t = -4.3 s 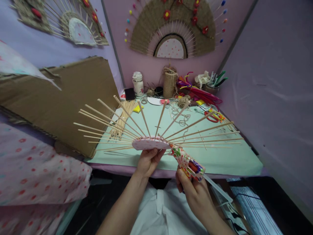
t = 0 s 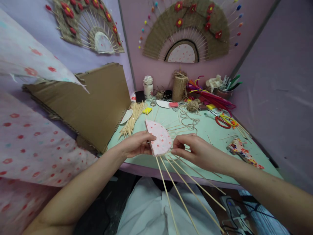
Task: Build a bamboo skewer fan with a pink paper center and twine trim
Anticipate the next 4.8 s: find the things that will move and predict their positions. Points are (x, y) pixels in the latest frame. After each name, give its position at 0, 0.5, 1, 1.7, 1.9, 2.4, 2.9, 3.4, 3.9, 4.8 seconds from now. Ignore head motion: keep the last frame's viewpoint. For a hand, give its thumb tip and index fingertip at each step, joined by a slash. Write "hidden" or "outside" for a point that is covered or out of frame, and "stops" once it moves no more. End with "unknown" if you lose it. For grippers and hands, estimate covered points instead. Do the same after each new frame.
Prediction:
bamboo skewer fan with pink paper center: (159, 138) (160, 138) (161, 140) (162, 141) (164, 142) (164, 142) (165, 141) (164, 142) (167, 141) (167, 142)
left hand: (157, 140)/(158, 137) (159, 140)/(160, 138) (158, 143)/(160, 140) (157, 142)/(160, 141) (160, 142)/(163, 142) (164, 142)/(166, 143) (165, 142)/(167, 142) (166, 143)/(168, 142) (166, 143)/(169, 141) (163, 144)/(167, 142)
right hand: (171, 150)/(176, 154) (172, 151)/(177, 155) (172, 151)/(176, 153) (178, 143)/(178, 146) (179, 140)/(178, 142) (172, 153)/(172, 157) (175, 150)/(172, 151) (172, 150)/(173, 150) (175, 153)/(178, 154) (177, 152)/(180, 155)

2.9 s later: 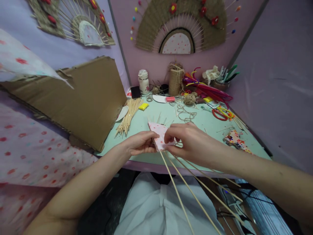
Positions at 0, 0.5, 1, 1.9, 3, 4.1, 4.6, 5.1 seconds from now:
bamboo skewer fan with pink paper center: (159, 136) (159, 137) (162, 136) (162, 137) (160, 140) (133, 120) (129, 124) (130, 124)
jute twine strand: (185, 117) (185, 118) (187, 117) (187, 116) (189, 117) (186, 123) (188, 128) (188, 131)
left hand: (160, 138)/(162, 137) (161, 139)/(163, 138) (161, 138)/(164, 136) (159, 139)/(163, 137) (156, 141)/(162, 139) (128, 123)/(137, 116) (125, 127)/(131, 125) (127, 126)/(132, 124)
right hand: (169, 145)/(167, 146) (167, 145)/(168, 145) (170, 148)/(173, 149) (172, 147)/(175, 150) (172, 147)/(176, 151) (170, 156)/(165, 130) (186, 157)/(182, 157) (187, 154)/(183, 158)

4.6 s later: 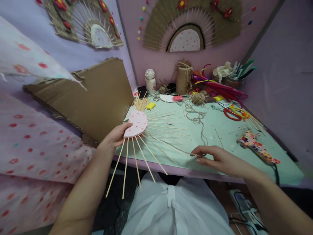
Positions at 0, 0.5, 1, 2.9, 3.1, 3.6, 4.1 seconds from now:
bamboo skewer fan with pink paper center: (137, 123) (138, 124) (153, 122) (170, 124) (170, 124) (172, 128) (172, 129)
floral hot glue gun: (256, 146) (256, 146) (256, 146) (312, 115) (228, 124) (195, 142) (192, 142)
jute twine strand: (198, 128) (198, 131) (199, 131) (187, 118) stops
left hand: (133, 126)/(139, 124) (135, 125)/(139, 123) (146, 133)/(151, 125) (161, 126)/(170, 122) (162, 127)/(170, 123) (164, 130)/(173, 126) (165, 127)/(170, 128)
right hand: (197, 159)/(192, 159) (199, 156)/(193, 160) (209, 157)/(203, 160) (255, 128)/(255, 117) (218, 133)/(217, 127) (200, 138)/(194, 140) (197, 136)/(193, 139)

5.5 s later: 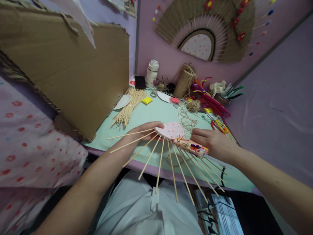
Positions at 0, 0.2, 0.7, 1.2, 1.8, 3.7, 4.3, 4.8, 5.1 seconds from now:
bamboo skewer fan with pink paper center: (171, 131) (170, 131) (170, 131) (170, 131) (170, 131) (166, 120) (165, 118) (164, 115) (162, 115)
floral hot glue gun: (192, 147) (191, 147) (195, 147) (197, 148) (200, 149) hidden (231, 152) (255, 159) (255, 159)
jute twine strand: (187, 122) (187, 122) (187, 122) (187, 122) (187, 122) (187, 122) (187, 122) (193, 130) (191, 129)
left hand: (163, 128)/(168, 130) (163, 128)/(169, 130) (163, 128)/(169, 130) (162, 128)/(167, 128) (162, 128)/(167, 128) (158, 120)/(167, 121) (157, 118)/(165, 118) (156, 117)/(164, 118) (154, 115)/(161, 114)
right hand: (197, 142)/(195, 147) (197, 142)/(196, 147) (199, 143)/(198, 147) (201, 144)/(201, 148) (203, 144)/(203, 149) unknown

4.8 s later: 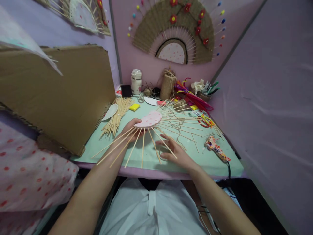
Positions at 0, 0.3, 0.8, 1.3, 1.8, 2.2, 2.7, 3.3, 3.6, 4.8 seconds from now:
bamboo skewer fan with pink paper center: (150, 119) (147, 119) (148, 120) (150, 123) (153, 129) (155, 136) (156, 134) (154, 133) (154, 133) (151, 135)
jute twine strand: (177, 129) (174, 127) (189, 133) (187, 127) (186, 124) (183, 121) (175, 125) (172, 124) (169, 123) (169, 122)
left hand: (142, 122)/(151, 121) (140, 121)/(147, 119) (142, 122)/(148, 120) (144, 124)/(149, 122) (144, 129)/(153, 126) (147, 133)/(156, 132) (148, 132)/(156, 132) (149, 131)/(155, 131) (148, 131)/(155, 132) (151, 134)/(154, 135)
right hand: (161, 154)/(160, 138) (179, 152)/(177, 148) (214, 158)/(214, 156) unknown

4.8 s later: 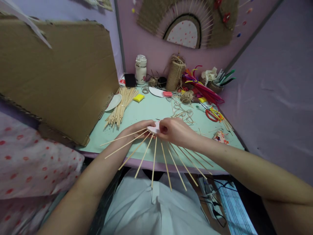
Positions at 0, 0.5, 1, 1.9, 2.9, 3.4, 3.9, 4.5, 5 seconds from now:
bamboo skewer fan with pink paper center: (156, 128) (160, 127) (159, 127) (160, 128) (161, 129) (160, 130) (160, 130) (153, 131) (136, 130)
jute twine strand: (181, 114) (181, 111) (184, 111) (187, 110) (188, 107) (188, 110) (189, 110) (192, 117) (182, 120)
left hand: (156, 126)/(159, 128) (156, 127)/(161, 127) (155, 128)/(162, 128) (153, 128)/(162, 128) (153, 128)/(163, 129) (154, 130)/(164, 129) (154, 129)/(163, 130) (144, 131)/(157, 131) (125, 118)/(136, 123)
right hand: (157, 132)/(164, 134) (171, 131)/(173, 131) (169, 133)/(171, 133) (174, 132)/(174, 133) (176, 132)/(176, 133) (170, 134)/(174, 136) (169, 135)/(174, 135) (197, 115)/(194, 116) (190, 115)/(183, 109)

